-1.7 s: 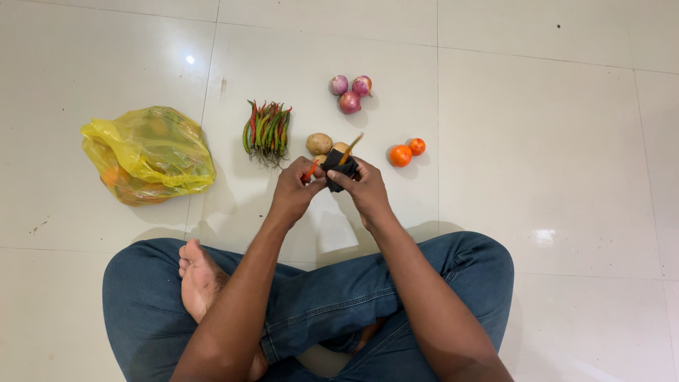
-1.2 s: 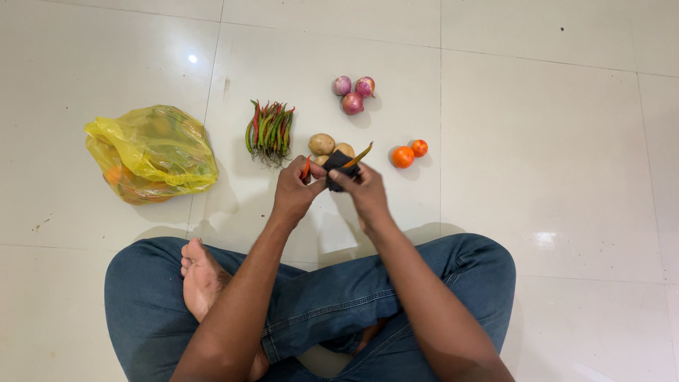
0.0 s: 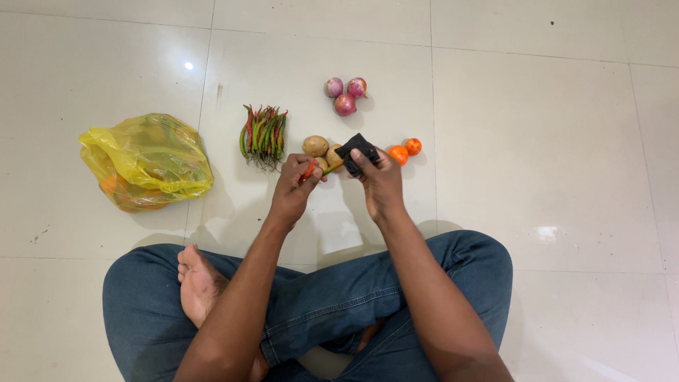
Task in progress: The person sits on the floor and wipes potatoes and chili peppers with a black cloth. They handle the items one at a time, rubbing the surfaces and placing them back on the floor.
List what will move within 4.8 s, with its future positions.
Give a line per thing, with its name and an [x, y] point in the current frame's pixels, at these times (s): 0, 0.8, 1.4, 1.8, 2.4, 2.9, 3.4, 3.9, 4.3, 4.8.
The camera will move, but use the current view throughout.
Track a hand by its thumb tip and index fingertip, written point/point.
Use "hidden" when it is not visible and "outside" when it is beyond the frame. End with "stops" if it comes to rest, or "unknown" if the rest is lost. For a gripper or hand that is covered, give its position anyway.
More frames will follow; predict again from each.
black cloth: [356, 153] [347, 161] [351, 159] [362, 151] [329, 168] [333, 167] [339, 162] [344, 162] [362, 153] [365, 155]
yellow-green chili pepper: [335, 167] [355, 157] [345, 165] [339, 169] [344, 161] [347, 158] [350, 157] [351, 162] [322, 168] [255, 129]
red chili pepper: [309, 171] [309, 175] [302, 175] [300, 171] [298, 173] [297, 173] [289, 170] [305, 176] [302, 179] [242, 141]
left hand: [320, 170]/[321, 170] [324, 173]/[322, 175] [327, 182]/[321, 181] [324, 184]/[313, 181] [321, 179]/[315, 176] [321, 176]/[317, 175] [320, 180]/[309, 169] [327, 181]/[323, 174] [314, 179]/[308, 174] [251, 144]/[249, 146]
right hand: [354, 152]/[352, 150] [342, 161]/[341, 157] [348, 157]/[348, 157] [360, 150]/[357, 149] [321, 174]/[321, 168] [326, 172]/[325, 166] [333, 167]/[333, 158] [337, 165]/[337, 158] [355, 152]/[355, 149] [359, 155]/[357, 152]

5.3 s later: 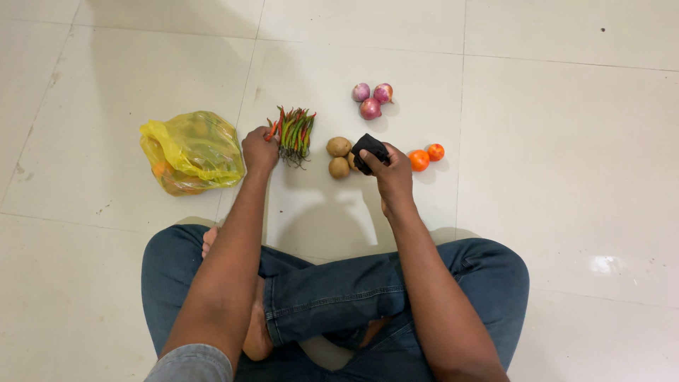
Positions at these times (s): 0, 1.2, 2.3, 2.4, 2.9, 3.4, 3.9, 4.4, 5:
black cloth: [369, 152] [357, 159] [350, 157] [351, 159] [334, 164] [334, 165] [356, 158] [345, 162] [339, 168]
red chili pepper: [272, 132] [314, 158] [348, 148] [346, 143] [343, 153] [350, 154] stops
left hand: [277, 137]/[273, 133] [318, 172]/[324, 162] [327, 164]/[330, 161] [324, 161]/[326, 158] [318, 157]/[319, 155] [328, 167]/[325, 162] [329, 169]/[325, 164] [326, 165]/[326, 163] [328, 168]/[332, 167]
right hand: [361, 152]/[362, 151] [356, 160]/[355, 149] [361, 145]/[349, 147] [371, 148]/[355, 148] [355, 169]/[341, 154] [334, 172]/[336, 153] [356, 156]/[357, 147] [344, 161]/[344, 149] [338, 166]/[339, 159]

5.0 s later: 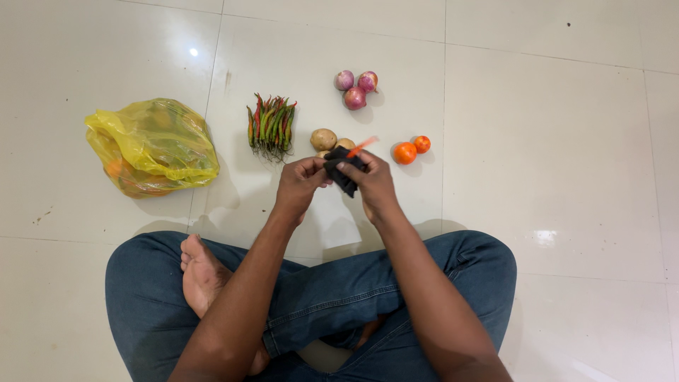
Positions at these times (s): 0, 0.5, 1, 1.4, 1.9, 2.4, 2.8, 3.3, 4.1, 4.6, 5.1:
black cloth: [342, 170] [349, 162] [358, 155] [346, 163] [342, 165] [348, 166] [377, 150] [378, 149] [372, 148] [384, 146] [374, 156]
red chili pepper: [354, 151] [351, 146] [356, 150] [357, 153] [354, 151] [353, 156] [316, 153] [319, 128] [297, 127] [301, 134] [301, 134]
yellow plastic bag: [152, 147] [152, 147] [152, 147] [152, 147] [152, 147] [152, 147] [152, 147] [152, 147] [152, 147] [152, 147] [176, 144]
left hand: [330, 170]/[334, 168] [329, 165]/[332, 168] [333, 168]/[333, 163] [330, 168]/[330, 162] [326, 167]/[327, 160] [335, 173]/[329, 168] [303, 163]/[298, 160] [302, 134]/[289, 122] [291, 134]/[253, 100] [196, 98]/[193, 99] [211, 138]/[198, 127]
right hand: [340, 167]/[341, 159] [347, 164]/[346, 151] [358, 156]/[357, 145] [345, 161]/[344, 150] [338, 166]/[339, 156] [346, 164]/[348, 158] [375, 145]/[376, 138] [376, 145]/[376, 138] [371, 145]/[371, 137] [402, 147]/[390, 126] [390, 154]/[377, 136]

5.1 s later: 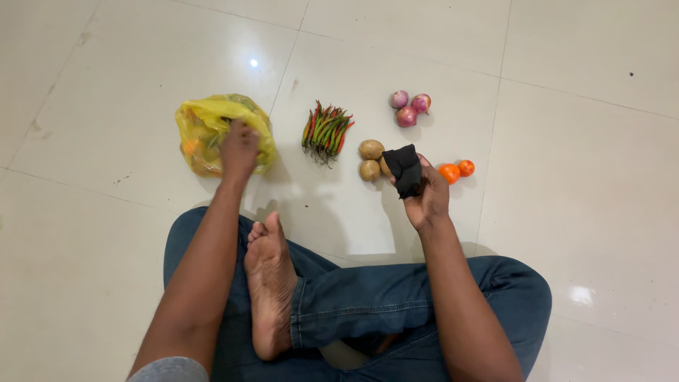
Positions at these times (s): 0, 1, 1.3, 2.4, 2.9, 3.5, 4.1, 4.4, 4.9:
black cloth: [404, 170] [398, 172] [396, 168] [376, 183] [391, 180] [380, 175] [380, 174] [370, 171] [380, 176]
small potato: hidden hidden hidden [351, 185] [364, 179] [368, 175] [370, 180] [358, 173] [368, 178]
left hand: [255, 133]/[245, 122] [222, 133]/[217, 128] [226, 147]/[217, 133] [372, 180]/[364, 181] [364, 176]/[372, 165] [368, 181]/[370, 166] [370, 188]/[370, 169] [360, 179]/[361, 167] [368, 182]/[368, 168]
right hand: [420, 170]/[409, 151] [415, 168]/[401, 153] [428, 157]/[398, 150] [377, 174]/[376, 176] [396, 170]/[392, 167] [386, 181]/[378, 165] [389, 180]/[377, 165] [376, 187]/[368, 171] [388, 179]/[378, 163]

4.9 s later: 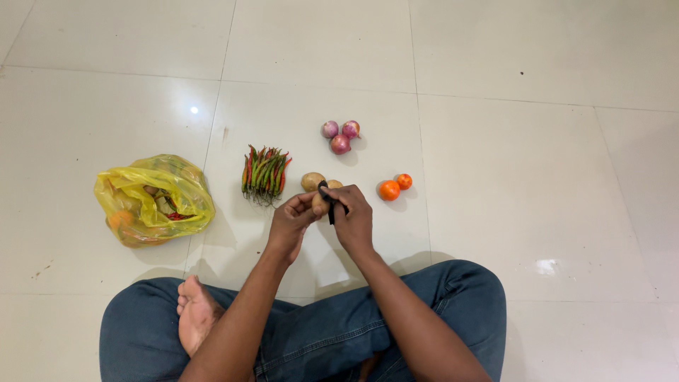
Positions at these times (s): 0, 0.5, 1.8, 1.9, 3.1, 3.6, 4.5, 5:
left hand: [320, 208]/[319, 195] [322, 214]/[320, 194] [319, 211]/[318, 190] [318, 207]/[316, 189] [320, 210]/[317, 187] [320, 213]/[317, 190] [316, 207]/[314, 192] [308, 199]/[309, 198]
right hand: [338, 201]/[325, 189] [340, 200]/[325, 189] [338, 204]/[325, 187] [338, 201]/[323, 186] [336, 202]/[323, 186] [338, 201]/[324, 186] [341, 205]/[328, 188] [327, 217]/[314, 201]

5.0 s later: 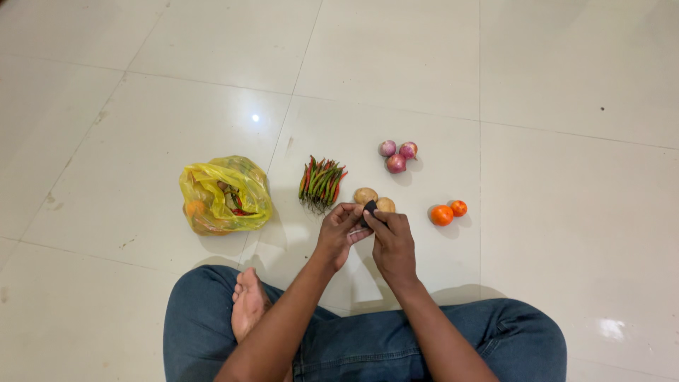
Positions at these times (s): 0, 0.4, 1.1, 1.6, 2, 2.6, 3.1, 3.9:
black cloth: [369, 212] [380, 223] [383, 216] [382, 213] [377, 212] [374, 209] [372, 212] [376, 207]
small potato: [360, 219] [359, 212] [373, 215] [374, 217] [371, 217] [368, 216] [365, 217] [371, 213]
left hand: [360, 210]/[360, 209] [354, 207]/[356, 200] [369, 223]/[370, 206] [372, 230]/[371, 206] [371, 229]/[369, 207] [365, 215]/[365, 213] [364, 220]/[363, 210] [370, 225]/[370, 206]
right hand: [378, 229]/[367, 212] [385, 218]/[384, 205] [392, 219]/[379, 204] [393, 220]/[380, 206] [387, 219]/[375, 205] [381, 222]/[371, 203] [377, 220]/[368, 203] [385, 217]/[375, 204]

